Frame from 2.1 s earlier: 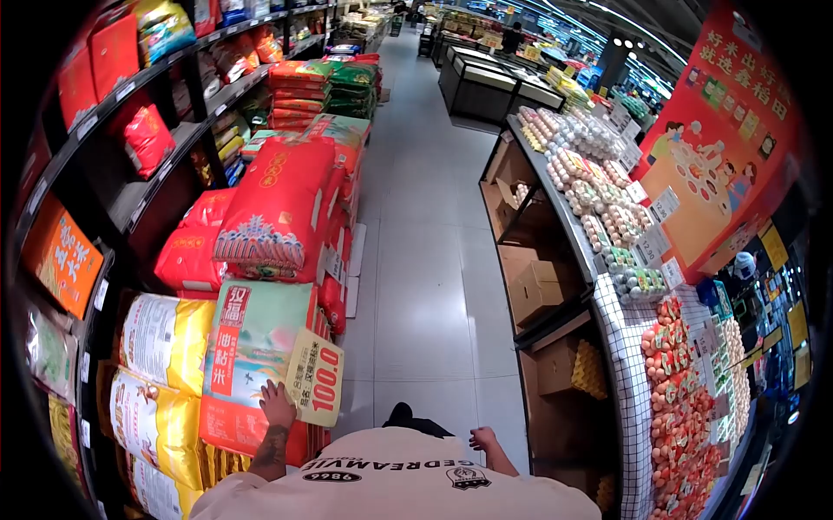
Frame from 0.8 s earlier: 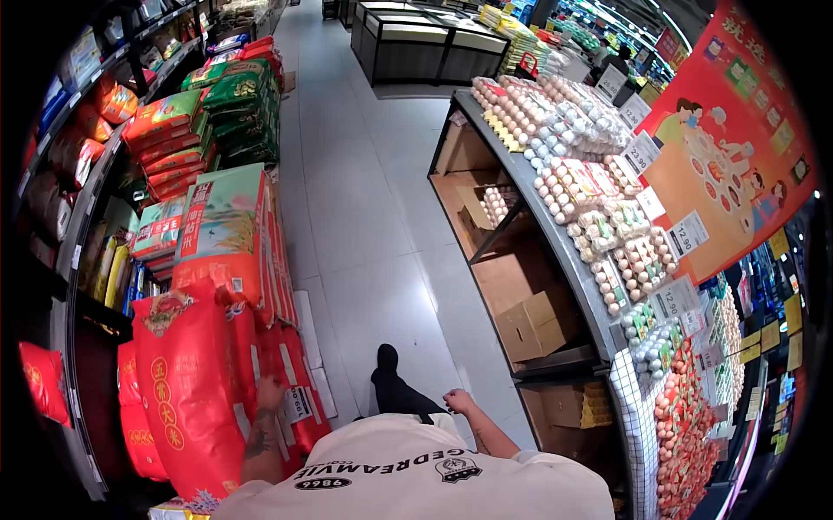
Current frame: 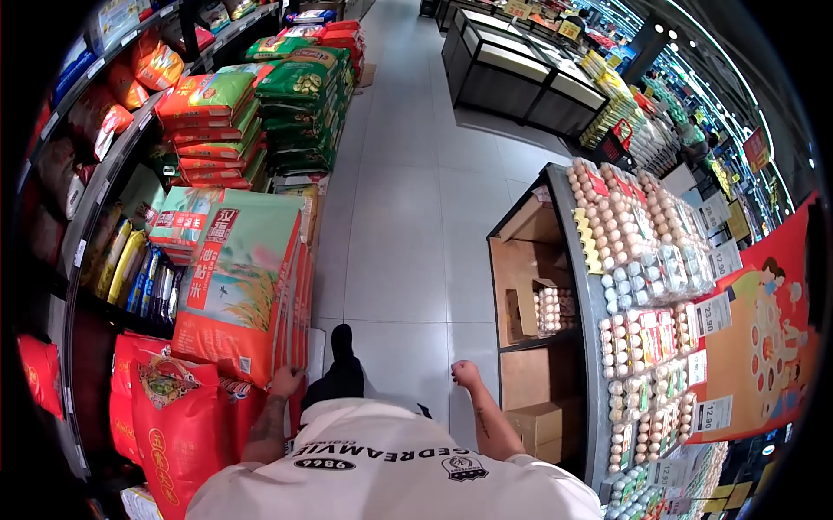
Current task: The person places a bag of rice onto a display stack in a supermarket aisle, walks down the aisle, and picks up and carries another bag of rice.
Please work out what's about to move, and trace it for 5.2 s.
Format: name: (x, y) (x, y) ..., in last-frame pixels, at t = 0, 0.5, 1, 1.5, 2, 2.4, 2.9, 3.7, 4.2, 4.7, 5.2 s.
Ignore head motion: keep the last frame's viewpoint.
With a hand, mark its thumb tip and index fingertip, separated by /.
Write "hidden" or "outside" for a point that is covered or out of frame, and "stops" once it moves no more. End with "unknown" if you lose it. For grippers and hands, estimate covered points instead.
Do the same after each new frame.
left hand: (301, 373)/(297, 371) (270, 110)/(270, 102) outside outside outside outside (342, 67)/(340, 69) (351, 40)/(349, 42) (353, 44)/(349, 47) (363, 35)/(361, 38) (355, 23)/(353, 25)
right hand: (453, 366)/(453, 370) (430, 322)/(431, 328) (418, 219)/(418, 224) (424, 160)/(425, 165) (412, 127)/(411, 132) (408, 109)/(408, 113) (416, 69)/(417, 73) (413, 59)/(413, 62) (411, 46)/(412, 49) (414, 36)/(414, 39) (409, 31)/(408, 33)

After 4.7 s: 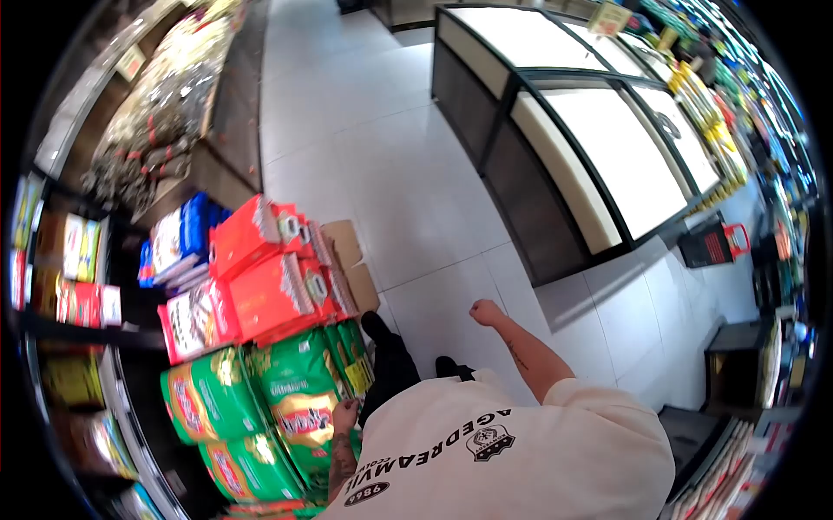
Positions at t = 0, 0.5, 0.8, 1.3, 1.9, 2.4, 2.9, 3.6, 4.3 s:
left hand: (357, 402)/(355, 403) (274, 287)/(273, 289) (265, 262)/(266, 266) (276, 324)/(280, 331) (307, 304)/(310, 310) (350, 343)/(353, 348) (401, 365)/(407, 365) (460, 346)/(464, 343) (505, 412)/(508, 404)
right hand: (472, 311)/(474, 312) (446, 287)/(447, 294) (405, 242)/(411, 246) (358, 166)/(363, 168) (298, 189)/(302, 192) (365, 181)/(369, 182) (261, 256)/(266, 255) (316, 289)/(312, 287) (355, 431)/(356, 424)

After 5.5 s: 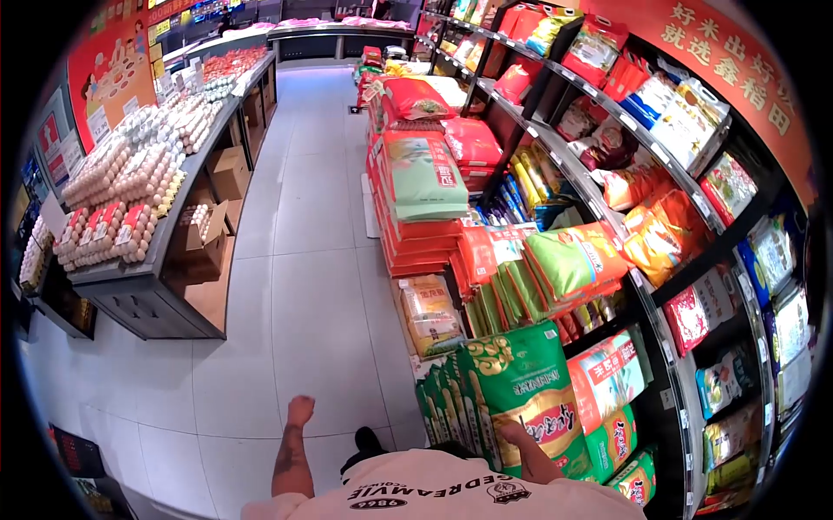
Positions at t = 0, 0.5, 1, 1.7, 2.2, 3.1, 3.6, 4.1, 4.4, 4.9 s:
left hand: (312, 401)/(311, 404) (304, 423)/(299, 429) (285, 310)/(286, 316) (263, 198)/(261, 204) (276, 195)/(272, 202) (290, 119)/(287, 123) (303, 111)/(300, 116) (299, 98)/(298, 103) (309, 98)/(307, 102) (307, 72)/(306, 75)
right hand: (496, 428)/(495, 431) (410, 350)/(417, 351) (376, 228)/(379, 231) (367, 202)/(370, 205) (354, 164)/(355, 164) (350, 102)/(348, 106) (345, 90)/(344, 94) (353, 79)/(353, 82) (355, 76)/(354, 79) (351, 68)/(351, 71)

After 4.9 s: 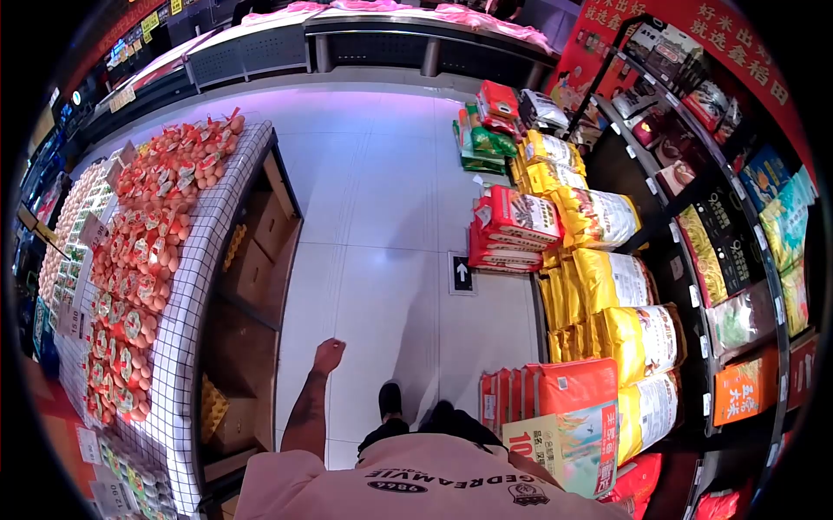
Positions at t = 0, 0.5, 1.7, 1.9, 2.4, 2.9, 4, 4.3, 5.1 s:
black smartphone: hidden (519, 295) (495, 200) (493, 178) (483, 149) (500, 156) hidden hidden hidden
left hand: (344, 346)/(341, 349) (353, 370)/(346, 374) (364, 165)/(363, 171) (366, 158)/(366, 163) (368, 168)/(365, 175) (419, 115)/(415, 119) (489, 179)/(490, 183) (509, 200)/(509, 202) (544, 351)/(542, 353)
right hand: (502, 455)/(498, 464) (528, 288)/(510, 292) (480, 195)/(487, 205) (478, 171)/(485, 185) (475, 145)/(474, 151) (505, 153)/(503, 159) (412, 201)/(410, 207) (385, 225)/(382, 229) (412, 290)/(408, 292)

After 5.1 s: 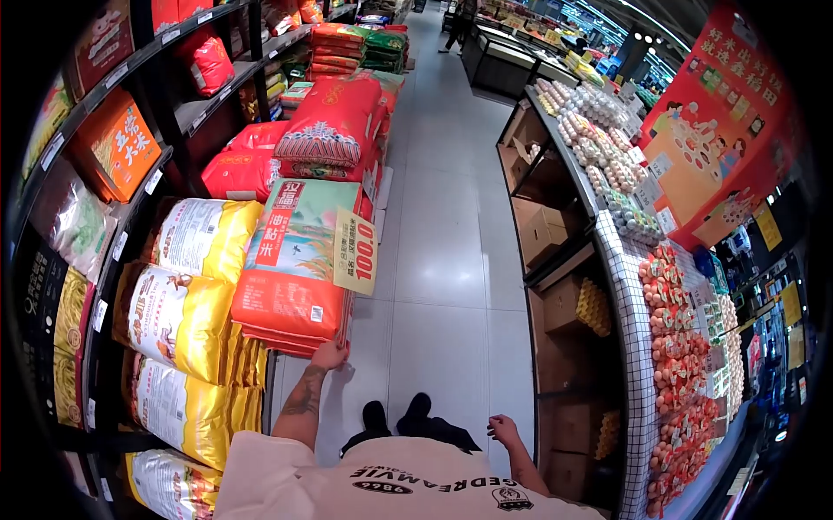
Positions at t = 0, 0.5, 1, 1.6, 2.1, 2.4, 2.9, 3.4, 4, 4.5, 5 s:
left hand: (345, 354)/(342, 354) (335, 273)/(330, 263) (330, 223)/(324, 220) (345, 97)/(336, 90) (345, 88)/(334, 81) (345, 89)/(334, 82) (350, 88)/(339, 82) (353, 82)/(341, 77) (328, 73)/(315, 80) (328, 77)/(317, 81) (370, 85)/(360, 84)
right hand: (490, 421)/(488, 422) (481, 370)/(482, 376) (491, 248)/(491, 252) (492, 222)/(494, 229) (462, 174)/(464, 178) (466, 168)/(468, 172) (492, 169)/(493, 175) (474, 136)/(476, 141) (460, 116)/(462, 119) (452, 107)/(454, 111) (472, 103)/(474, 108)

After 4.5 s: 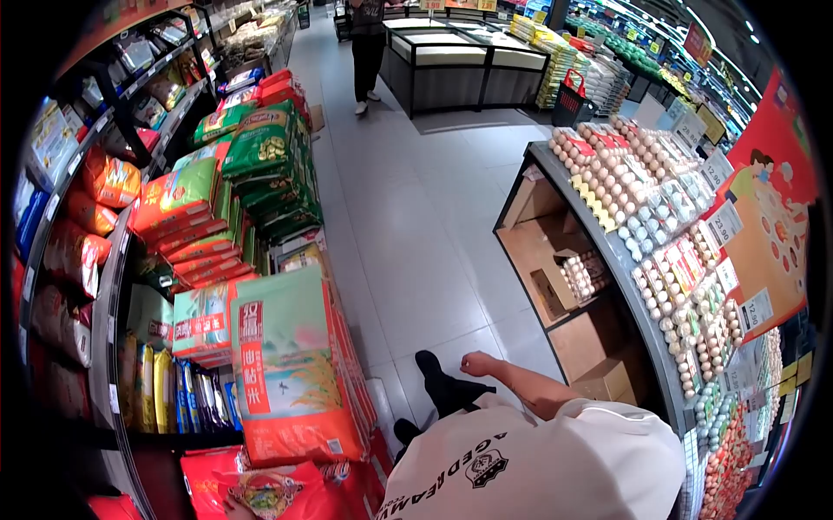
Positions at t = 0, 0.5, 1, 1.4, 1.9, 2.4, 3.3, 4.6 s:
pale green and orange rice bag: (289, 367) (289, 367) (289, 367) (276, 351) (277, 362) (269, 368) (255, 365) (281, 350)
left hand: (230, 495)/(221, 497) (286, 419)/(270, 429) (267, 383)/(253, 396) (250, 368)/(236, 378) (260, 428)/(264, 447) (253, 428)/(259, 448) (241, 421)/(243, 440) (276, 426)/(274, 440)
right hand: (461, 369)/(464, 366) (482, 293)/(487, 297) (450, 276)/(455, 279) (373, 238)/(376, 238) (240, 309)/(243, 294) (235, 311)/(229, 296) (231, 308)/(228, 293) (265, 273)/(266, 271)

